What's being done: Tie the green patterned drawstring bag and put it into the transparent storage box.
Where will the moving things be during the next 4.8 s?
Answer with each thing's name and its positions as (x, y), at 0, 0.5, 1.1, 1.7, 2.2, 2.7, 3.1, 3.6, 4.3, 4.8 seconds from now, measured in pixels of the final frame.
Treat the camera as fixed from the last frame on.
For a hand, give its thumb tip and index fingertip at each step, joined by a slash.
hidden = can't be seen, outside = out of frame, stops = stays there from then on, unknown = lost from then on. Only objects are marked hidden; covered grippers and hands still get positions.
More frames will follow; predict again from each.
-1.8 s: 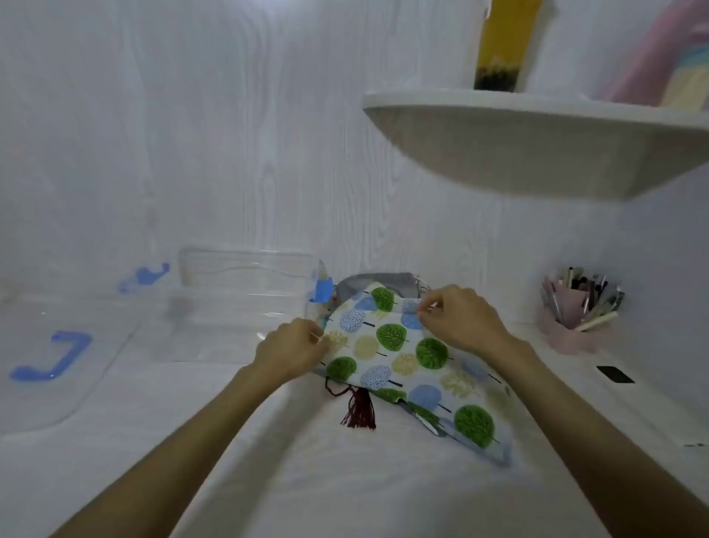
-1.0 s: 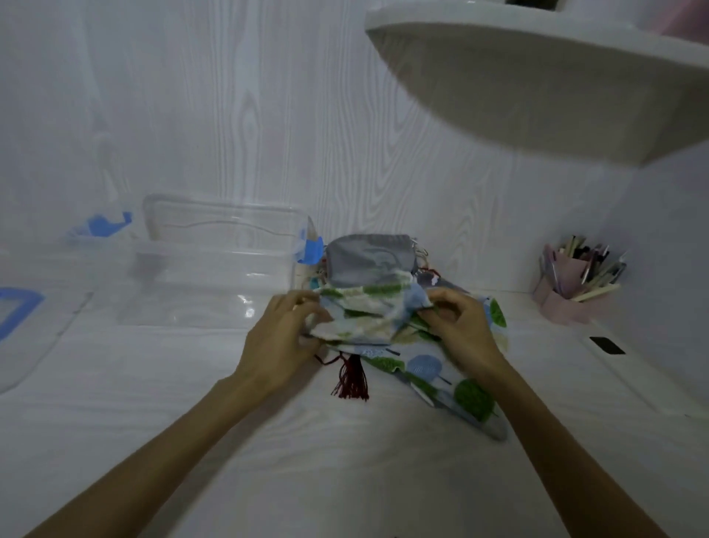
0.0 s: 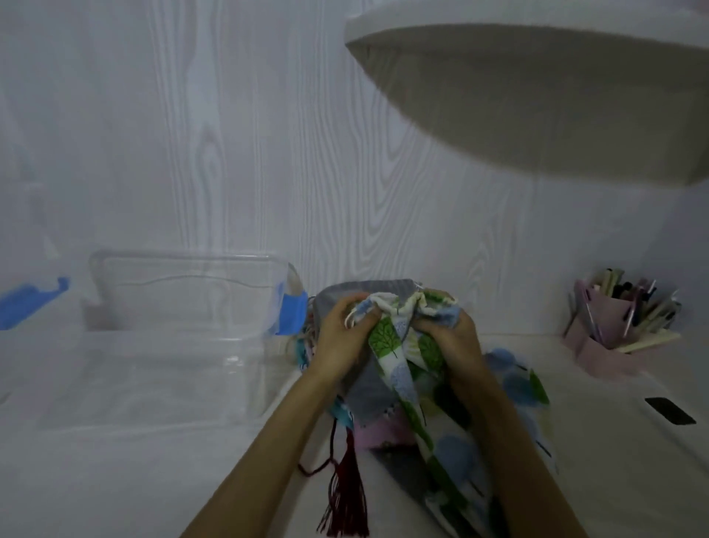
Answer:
green tree-patterned drawstring bag: (443, 410) (468, 366) (486, 404) (487, 410) (489, 408) (492, 417) (496, 410) (501, 408) (511, 439) (494, 422)
left hand: (377, 309)/(378, 302) (381, 232)/(384, 218) (381, 277)/(374, 323) (311, 266)/(320, 277) (443, 276)/(422, 252) (449, 313)/(429, 295) (424, 262)/(418, 294) (412, 266)/(410, 301) (471, 239)/(461, 263) (454, 331)/(437, 275)
right hand: (405, 318)/(406, 306) (561, 237)/(520, 241) (538, 289)/(526, 319) (606, 334)/(623, 346) (516, 293)/(503, 306) (477, 333)/(477, 332) (525, 283)/(542, 317) (542, 267)/(562, 308) (449, 288)/(442, 309) (453, 281)/(433, 281)

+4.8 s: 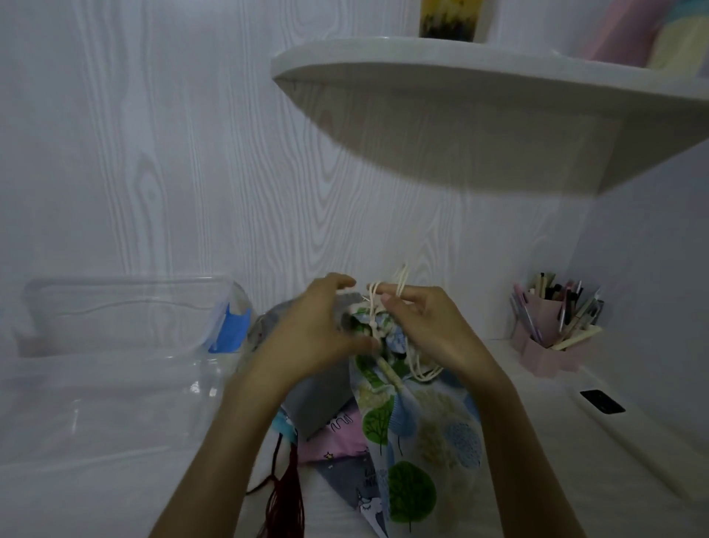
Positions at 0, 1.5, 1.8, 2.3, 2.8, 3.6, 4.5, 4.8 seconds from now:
green tree-patterned drawstring bag: (421, 422) (423, 425) (423, 434) (421, 450) (415, 432) (395, 436) (402, 443) (400, 440)
left hand: (381, 337)/(367, 286) (389, 305)/(418, 320) (408, 319)/(418, 343) (438, 354)/(407, 383) (355, 328)/(359, 356) (324, 319)/(335, 335) (332, 344)/(333, 328) (331, 338)/(331, 321)
right hand: (379, 290)/(362, 291) (484, 291)/(444, 356) (454, 349)/(471, 400) (334, 305)/(360, 310) (377, 337)/(371, 339) (343, 330)/(345, 325) (340, 350)/(328, 343) (334, 349)/(318, 339)

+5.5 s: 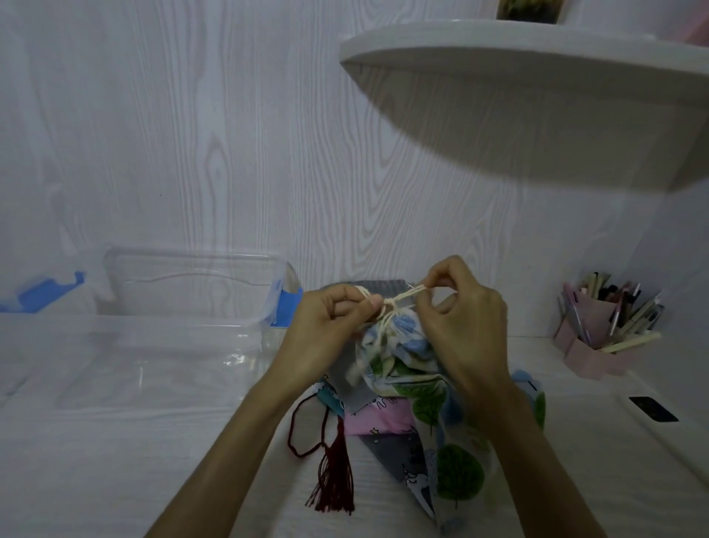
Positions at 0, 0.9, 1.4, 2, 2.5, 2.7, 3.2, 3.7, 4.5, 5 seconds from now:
green tree-patterned drawstring bag: (443, 419) (455, 422) (459, 413) (463, 413) (465, 437) (456, 431) (458, 427) (459, 416) (462, 422) (460, 424)
left hand: (376, 298)/(380, 312) (382, 303)/(387, 315) (385, 313)/(389, 311) (384, 292)/(406, 290) (432, 351)/(441, 400) (415, 345)/(431, 377) (396, 325)/(409, 346) (392, 312)/(397, 309) (397, 336)/(398, 323) (398, 349)/(397, 329)
right hand: (423, 285)/(426, 283) (408, 339)/(402, 334) (455, 293)/(457, 325) (450, 300)/(475, 345) (343, 289)/(366, 320) (367, 278)/(361, 280) (402, 341)/(394, 337) (422, 294)/(437, 330) (400, 330)/(376, 321) (395, 346)/(390, 346)

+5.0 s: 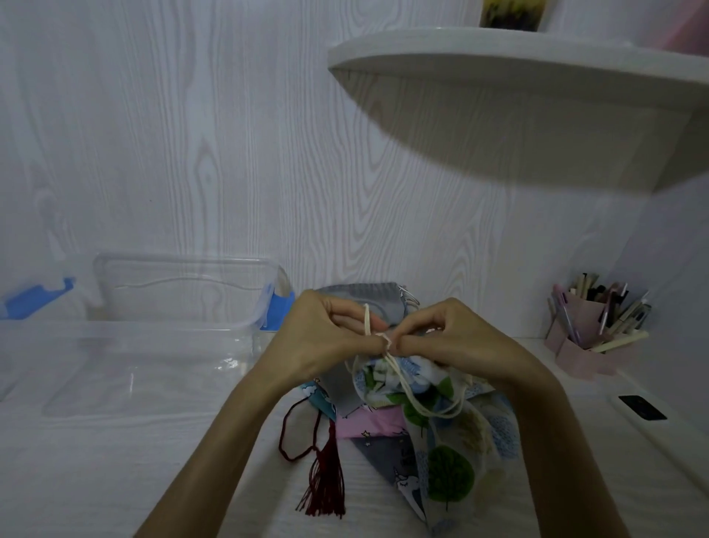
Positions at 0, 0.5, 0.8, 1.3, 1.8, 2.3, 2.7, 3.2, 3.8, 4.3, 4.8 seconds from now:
green tree-patterned drawstring bag: (449, 424) (448, 425) (449, 421) (442, 420) (442, 416) (448, 412) (452, 416) (449, 422) (437, 320) (377, 286) (186, 190)
left hand: (387, 350)/(386, 331) (382, 320)/(386, 312) (391, 311)/(387, 304) (377, 298)/(382, 293) (362, 290)/(362, 302) (365, 300)/(365, 309) (374, 307)/(371, 319) (352, 328)/(327, 359) (452, 402)/(434, 340) (391, 285)/(361, 316) (132, 158)/(126, 166)
right hand: (384, 347)/(379, 348) (383, 324)/(380, 334) (391, 318)/(381, 322) (394, 287)/(389, 291) (404, 282)/(399, 289) (394, 307)/(392, 309) (427, 310)/(417, 301) (397, 343)/(371, 303) (464, 140)/(447, 87) (347, 94)/(325, 18) (250, 131)/(233, 97)

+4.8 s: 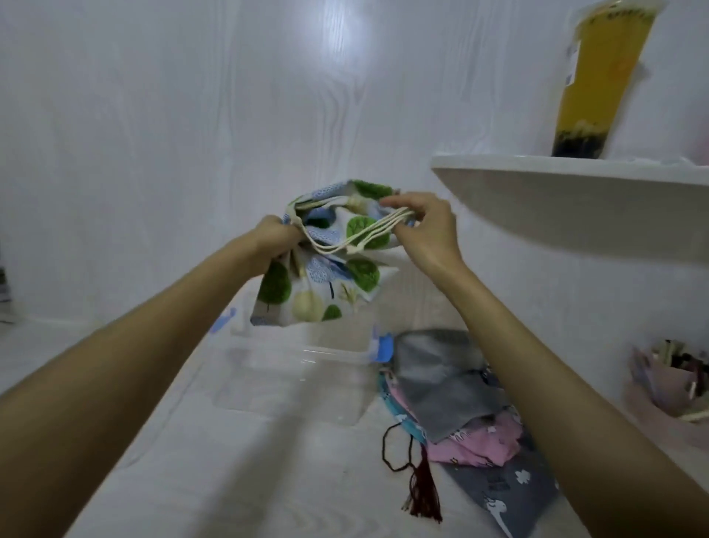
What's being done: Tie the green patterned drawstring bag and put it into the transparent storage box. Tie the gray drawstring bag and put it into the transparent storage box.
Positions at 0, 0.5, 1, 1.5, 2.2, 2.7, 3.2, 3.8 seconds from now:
green tree-patterned drawstring bag: (327, 253) (302, 338) (292, 375) (279, 372) stops
plain gray drawstring bag: (441, 379) (441, 379) (441, 379) (441, 379) (445, 379) (461, 439) (468, 449) (475, 417)
left hand: (313, 238)/(310, 243) (289, 324)/(285, 322) (293, 334)/(303, 332) (425, 321)/(433, 320) (428, 378)/(415, 376) (430, 371)/(436, 353) (453, 373)/(444, 357) (454, 342)/(447, 343)
right hand: (392, 223)/(382, 202) (336, 332)/(322, 319) (343, 322)/(322, 337) (478, 351)/(462, 353) (487, 400)/(473, 387) (505, 366)/(490, 353) (464, 365)/(484, 353) (496, 339)/(490, 336)

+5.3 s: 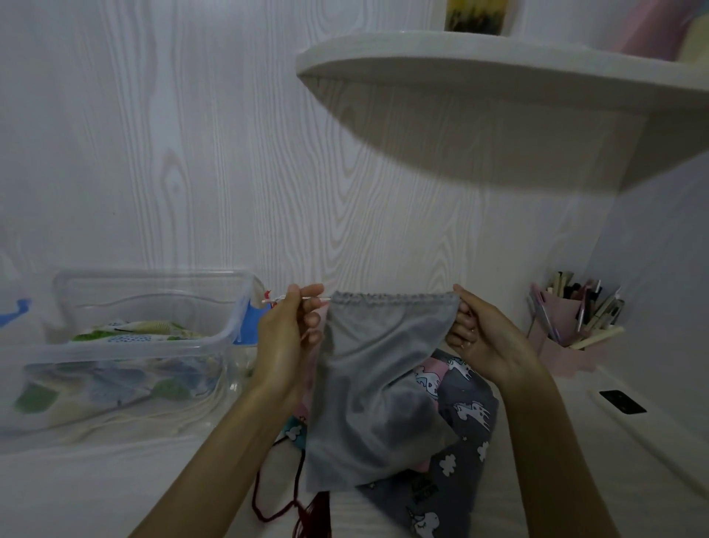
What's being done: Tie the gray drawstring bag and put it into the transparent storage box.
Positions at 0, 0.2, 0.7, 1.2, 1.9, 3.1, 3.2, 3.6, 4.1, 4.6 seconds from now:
plain gray drawstring bag: (377, 394) (376, 396) (379, 407) (370, 406) (366, 416) (364, 407) (362, 406) (365, 420) (366, 423) (366, 416)
left hand: (298, 284)/(326, 290) (253, 273)/(273, 288) (237, 275)/(260, 289) (276, 249)/(298, 271) (367, 341)/(364, 319) (315, 280)/(336, 285) (312, 284)/(329, 289) (351, 319)/(365, 336) (383, 323)/(387, 352) (350, 320)/(347, 337)
right hand: (451, 286)/(465, 311) (484, 277)/(514, 310) (511, 309)/(528, 331) (466, 284)/(471, 273) (328, 284)/(331, 307) (357, 328)/(352, 343) (366, 312)/(367, 334) (421, 268)/(431, 297) (286, 304)/(313, 310) (364, 287)/(350, 311)

